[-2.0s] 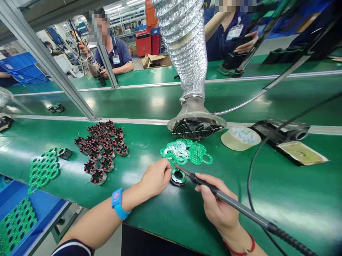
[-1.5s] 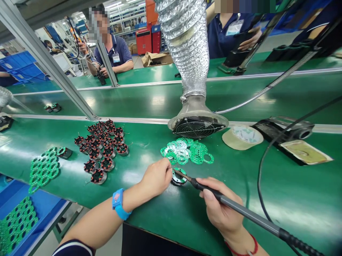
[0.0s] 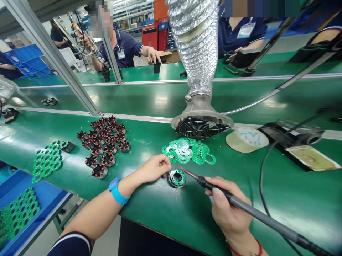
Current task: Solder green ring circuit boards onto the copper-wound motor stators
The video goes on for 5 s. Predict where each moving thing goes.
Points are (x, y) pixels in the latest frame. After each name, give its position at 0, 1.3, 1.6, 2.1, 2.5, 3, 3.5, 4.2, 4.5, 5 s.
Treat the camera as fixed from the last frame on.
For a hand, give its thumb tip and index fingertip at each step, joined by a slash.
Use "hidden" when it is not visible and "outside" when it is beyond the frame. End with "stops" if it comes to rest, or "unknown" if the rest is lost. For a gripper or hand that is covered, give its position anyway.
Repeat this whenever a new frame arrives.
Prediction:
soldering iron: (235, 201) (196, 185) (200, 188) (191, 194) (195, 199) (225, 202) (228, 203) (199, 185) (194, 189) (193, 184)
copper-wound stator with green ring board: (177, 178) (182, 175) (181, 175) (177, 177) (176, 177) (178, 177) (178, 177) (177, 175) (174, 167) (179, 170)
left hand: (172, 168)/(170, 168) (179, 175)/(172, 171) (169, 174)/(171, 179) (173, 171)/(172, 171) (170, 173)/(170, 175) (166, 171)/(166, 174) (166, 171)/(166, 173) (181, 189)/(177, 167) (175, 177)/(173, 158) (177, 178)/(183, 162)
right hand: (213, 187)/(205, 181) (179, 179)/(184, 164) (184, 180)/(185, 161) (179, 185)/(177, 169) (183, 183)/(177, 172) (205, 192)/(196, 185) (205, 190)/(200, 180) (184, 175)/(188, 163) (181, 178)/(184, 166) (179, 177)/(183, 164)

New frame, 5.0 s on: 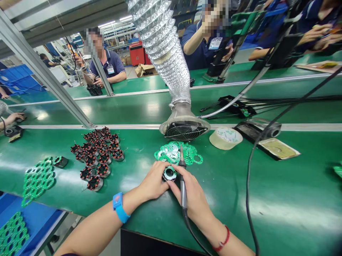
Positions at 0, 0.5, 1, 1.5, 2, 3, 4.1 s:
soldering iron: (183, 185) (183, 183) (176, 180) (177, 181) (177, 181) (177, 185) (175, 187)
copper-wound stator with green ring board: (170, 174) (168, 170) (168, 168) (170, 167) (174, 172) (187, 179) (173, 180)
left hand: (170, 182)/(173, 165) (166, 178)/(163, 165) (164, 177)/(165, 164) (160, 167)/(165, 165) (159, 165)/(161, 169) (157, 182)/(162, 170) (165, 180)/(168, 165)
right hand: (171, 180)/(173, 167) (171, 176)/(176, 163) (169, 172)/(170, 161) (168, 173)/(169, 162) (168, 173)/(169, 162) (169, 176)/(168, 166) (168, 177)/(167, 166)

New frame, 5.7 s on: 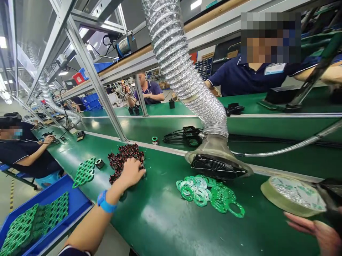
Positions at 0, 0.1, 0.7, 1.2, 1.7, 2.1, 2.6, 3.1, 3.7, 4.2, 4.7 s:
soldering iron: hidden (341, 250) (207, 222) (202, 224) outside outside outside outside outside (220, 244) (223, 254)
copper-wound motor stator: (141, 171) (141, 177) (171, 206) (180, 210) (186, 216) (189, 216) (189, 214) (189, 216) (186, 213) (189, 225) (190, 226)
green ring circuit board: hidden hidden hidden (197, 207) (204, 216) (204, 216) (204, 216) (204, 216) (207, 220) (202, 211) (202, 211)
left hand: (144, 170)/(141, 168) (145, 180)/(143, 175) (162, 207)/(165, 194) (178, 219)/(184, 203) (186, 226)/(195, 210) (189, 226)/(196, 210) (189, 224)/(194, 207) (189, 225)/(194, 209) (192, 226)/(191, 209) (191, 243)/(200, 222) (190, 227)/(190, 230)

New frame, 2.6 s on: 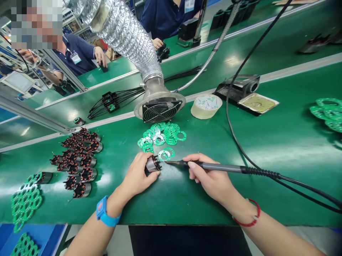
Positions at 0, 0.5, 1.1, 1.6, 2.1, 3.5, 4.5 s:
soldering iron: (211, 166) (213, 170) (187, 174) (177, 173) (180, 177) (165, 172) (178, 177)
copper-wound motor stator: (153, 165) (154, 166) (150, 166) (155, 174) (156, 174) (156, 164) (158, 170)
green ring circuit board: (165, 155) (165, 155) (166, 159) (159, 157) (159, 157) (155, 163) (158, 168)
left hand: (156, 172)/(155, 156) (156, 172)/(156, 157) (158, 172)/(154, 159) (161, 185)/(162, 165) (156, 175)/(157, 177) (154, 169)/(156, 159) (160, 173)/(165, 161)
right hand: (188, 162)/(184, 162) (188, 163)/(184, 160) (172, 166)/(170, 156) (158, 169)/(160, 153) (161, 170)/(167, 156) (155, 168)/(151, 156) (167, 170)/(166, 156)

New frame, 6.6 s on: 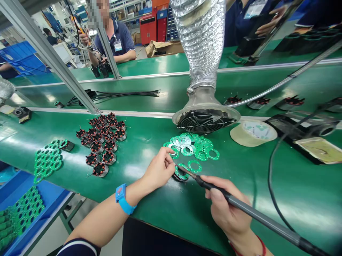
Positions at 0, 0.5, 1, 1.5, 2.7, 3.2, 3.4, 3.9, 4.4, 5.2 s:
soldering iron: (234, 201) (230, 197) (232, 198) (198, 185) (214, 198) (229, 201) (231, 203) (194, 191) (201, 189) (211, 198)
left hand: (172, 166)/(174, 155) (172, 166)/(175, 156) (172, 166)/(174, 156) (175, 166)/(175, 158) (171, 165)/(172, 170) (170, 167)/(171, 170) (169, 167)/(170, 171) (169, 167)/(169, 170) (173, 170)/(174, 172) (174, 167)/(172, 170)
right hand: (211, 186)/(201, 178) (207, 182)/(203, 173) (207, 181)/(204, 169) (184, 176)/(184, 160) (194, 178)/(192, 164) (206, 188)/(198, 182) (206, 189)/(199, 183) (184, 179)/(178, 162) (185, 177)/(187, 162) (193, 179)/(189, 166)

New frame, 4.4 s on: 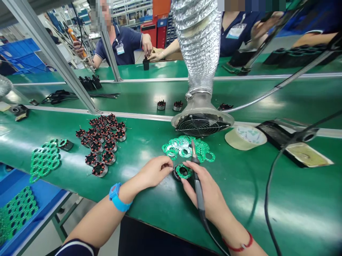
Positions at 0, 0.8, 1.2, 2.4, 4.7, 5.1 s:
soldering iron: (198, 188) (208, 196) (233, 201) (197, 187) hidden hidden
copper-wound motor stator: (182, 173) (179, 175) (179, 176) (178, 173) (144, 111) (146, 111)
left hand: (171, 170)/(172, 172) (173, 167)/(171, 170) (173, 169)/(170, 170) (180, 180)/(179, 165) (147, 106)/(144, 102) (147, 108)/(147, 96)
right hand: (183, 178)/(185, 162) (191, 179)/(188, 166) (209, 186)/(201, 179) (179, 178)/(184, 161) unknown

